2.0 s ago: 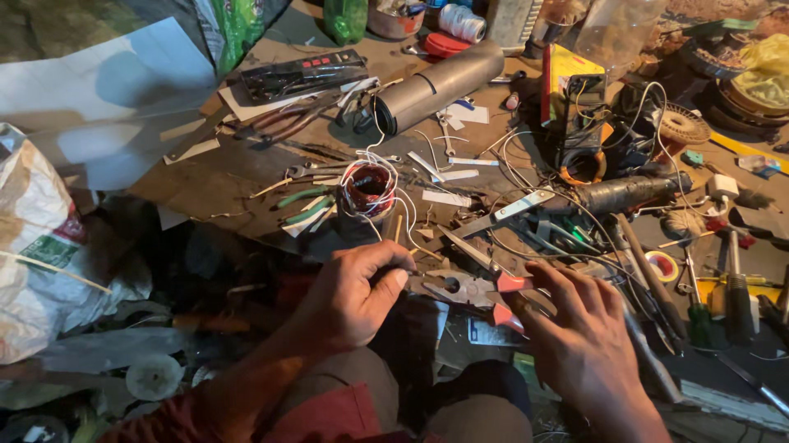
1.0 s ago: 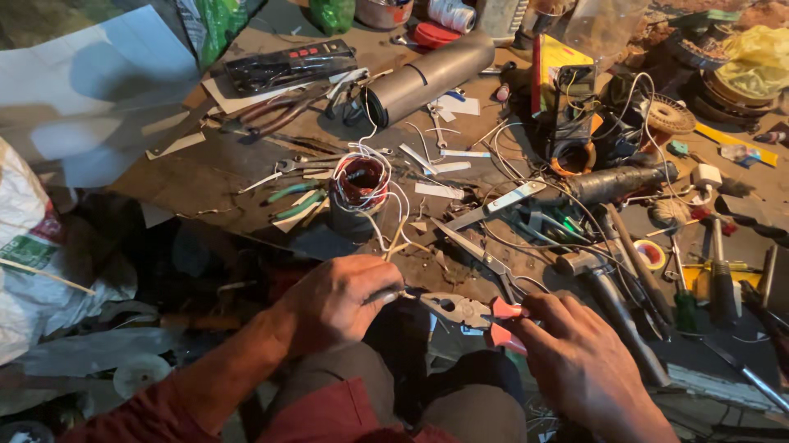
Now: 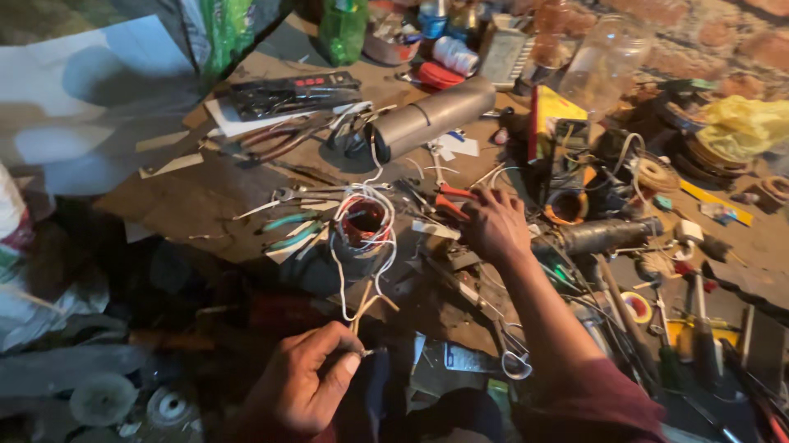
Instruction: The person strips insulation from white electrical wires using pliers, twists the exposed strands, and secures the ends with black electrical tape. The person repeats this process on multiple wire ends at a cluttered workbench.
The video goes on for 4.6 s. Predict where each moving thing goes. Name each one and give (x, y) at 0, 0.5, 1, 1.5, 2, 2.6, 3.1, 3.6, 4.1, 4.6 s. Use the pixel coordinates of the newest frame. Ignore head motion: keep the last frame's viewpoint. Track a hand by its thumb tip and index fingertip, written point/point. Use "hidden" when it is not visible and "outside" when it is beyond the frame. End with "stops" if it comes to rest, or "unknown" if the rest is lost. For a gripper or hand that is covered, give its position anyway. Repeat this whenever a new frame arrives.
knife with pale handle: (538, 221) (569, 173) (600, 127) (466, 397) (409, 346) (422, 340) (446, 324) (449, 354) (448, 348) (485, 254)
off-white electrical cable: (361, 315) (363, 318) (367, 316) (375, 312) (380, 317) (388, 304) (393, 302) (387, 305) (383, 312) (382, 310)
left hand: (352, 359)/(354, 357) (356, 357)/(358, 355) (367, 348)/(367, 344) (382, 359)/(381, 358) (399, 373)/(417, 359) (386, 350)/(385, 355) (411, 364)/(413, 356) (414, 379)/(418, 355) (422, 383)/(426, 362) (396, 355)/(403, 343)
right hand: (464, 233)/(463, 208) (476, 237)/(470, 234) (578, 160)/(577, 164) (496, 332)/(493, 300) (418, 366)/(407, 328) (434, 371)/(424, 307) (478, 357)/(455, 328) (495, 358)/(447, 338) (463, 360)/(436, 340) (491, 272)/(495, 252)

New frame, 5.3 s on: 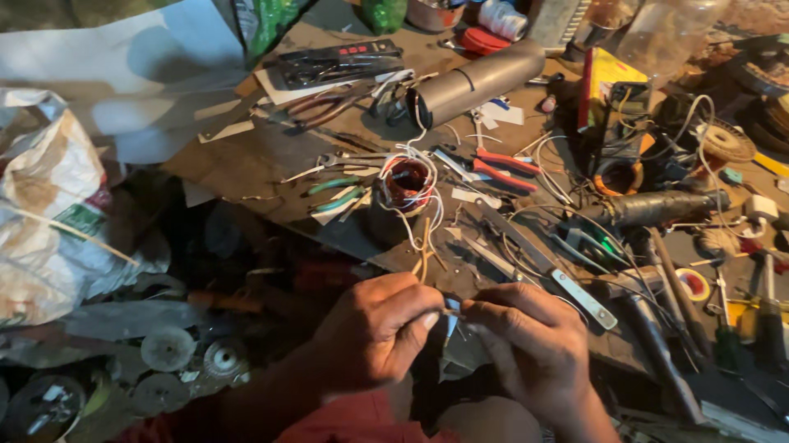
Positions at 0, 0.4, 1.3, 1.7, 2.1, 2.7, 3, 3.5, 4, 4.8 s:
large metal scissors: (508, 268) (508, 268) (508, 268) (508, 268) (508, 268) (508, 268) (508, 268) (508, 268) (508, 268) (540, 281)
off-white electrical cable: (422, 267) (425, 267) (428, 274) (432, 276) (429, 273) (429, 273) (432, 280) (429, 274) stops
left hand: (432, 316)/(435, 308) (432, 324)/(437, 316) (445, 326)/(445, 317) (446, 319)/(447, 316) (449, 321)/(446, 319) (435, 301)/(440, 303) (432, 296)/(437, 303) (426, 303)/(439, 306) (426, 320)/(431, 310) (407, 299)/(419, 294)
right hand: (468, 319)/(466, 302) (466, 301)/(468, 303) (469, 319)/(470, 316) (475, 324)/(477, 321) (464, 334)/(466, 328) (446, 330)/(458, 314) (435, 334)/(444, 326) (459, 315)/(459, 283) (467, 318)/(466, 309) (554, 329)/(560, 296)

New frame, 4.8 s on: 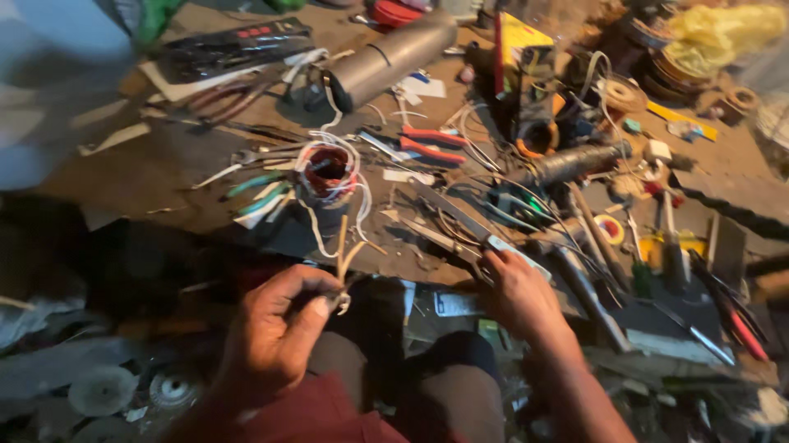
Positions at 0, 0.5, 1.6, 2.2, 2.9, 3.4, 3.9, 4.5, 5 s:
large metal scissors: (461, 251) (457, 253) (382, 289) (477, 236) (439, 256) stops
off-white electrical cable: (343, 271) (320, 271) (320, 289) (314, 266) (309, 274) (312, 277) (329, 274) (326, 277) (314, 287)
left hand: (326, 299)/(339, 290) (297, 277)/(309, 277) (325, 286)/(340, 283) (312, 288)/(320, 286) (319, 328)/(324, 317) (315, 326)/(317, 320) (333, 326)/(332, 318) (328, 324)/(329, 315) (317, 326)/(318, 321)
right hand: (483, 292)/(484, 260) (483, 299)/(499, 292) (401, 334)/(436, 291) (486, 262)/(499, 261) (354, 297)/(356, 318) (349, 330)/(362, 317) (338, 109)/(347, 107) (309, 129)/(296, 98) (392, 177)/(427, 159)

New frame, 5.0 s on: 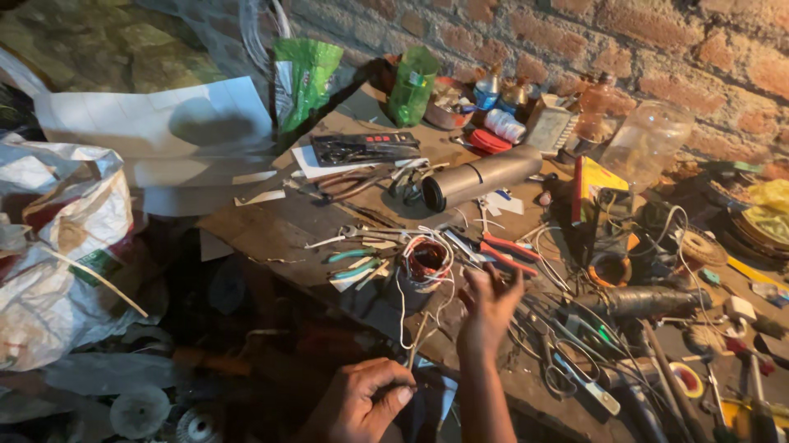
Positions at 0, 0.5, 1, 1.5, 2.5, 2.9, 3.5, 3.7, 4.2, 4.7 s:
off-white electrical cable: (412, 354) (402, 351) (415, 343) (426, 340) (419, 355) (415, 343) (402, 357) (399, 355) stops
left hand: (408, 390)/(408, 387) (404, 389)/(406, 386) (409, 385)/(411, 381) (413, 375)/(417, 368) (426, 308)/(430, 308) (413, 324)/(415, 319) (421, 300)/(421, 296) (421, 297)/(420, 292) (432, 283)/(432, 290) (425, 289)/(422, 290)
right hand: (481, 277)/(511, 269) (409, 309)/(444, 271) (412, 296)/(439, 258) (460, 226)/(463, 209) (460, 307)/(455, 297) (454, 303)/(453, 296) (434, 306)/(431, 305) (433, 304)/(432, 306) (441, 293)/(435, 297) (445, 289)/(440, 292)

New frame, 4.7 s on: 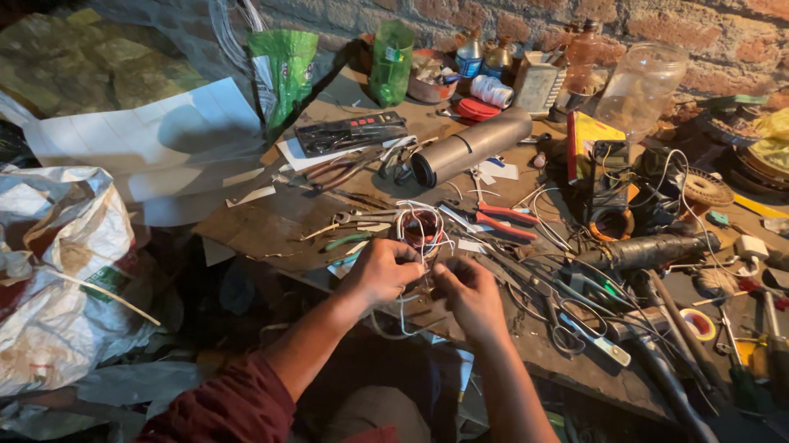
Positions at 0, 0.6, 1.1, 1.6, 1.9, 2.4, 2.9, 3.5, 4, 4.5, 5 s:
off-white electrical cable: (397, 335) (394, 336) (387, 338) (388, 338) (388, 341) (386, 344) (390, 340) (387, 335) (389, 340) (389, 345) (382, 345)
right hand: (440, 265)/(436, 269) (602, 341)/(607, 325) (467, 318)/(465, 299) (415, 286)/(417, 287) (413, 293)/(411, 290) (423, 284)/(410, 267) (425, 265)/(426, 260) (423, 281)/(427, 278) (430, 282)/(434, 261) (426, 269)/(423, 278) (426, 292)/(417, 279)

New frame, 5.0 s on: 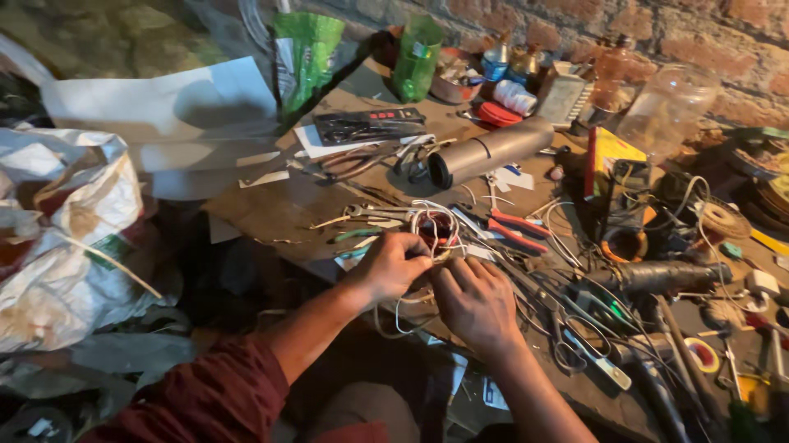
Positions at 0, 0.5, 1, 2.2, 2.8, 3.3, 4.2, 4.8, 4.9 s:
off-white electrical cable: (390, 335) (395, 336) (399, 331) (398, 337) (393, 334) (400, 333) (399, 333) (403, 341) (406, 337)
left hand: (429, 260)/(427, 262) (426, 257)/(422, 260) (431, 255)/(427, 255) (426, 261)/(423, 264) (425, 254)/(424, 260) (426, 253)/(427, 255) (429, 254)/(430, 258) (420, 273)/(423, 272) (412, 275)/(414, 269)
right hand: (439, 286)/(432, 273) (451, 281)/(454, 263) (436, 267)/(440, 270) (444, 289)/(435, 271) (444, 284)/(440, 269) (448, 280)/(451, 270) (442, 273)/(450, 265) (556, 328)/(567, 320) (576, 327)/(589, 321)

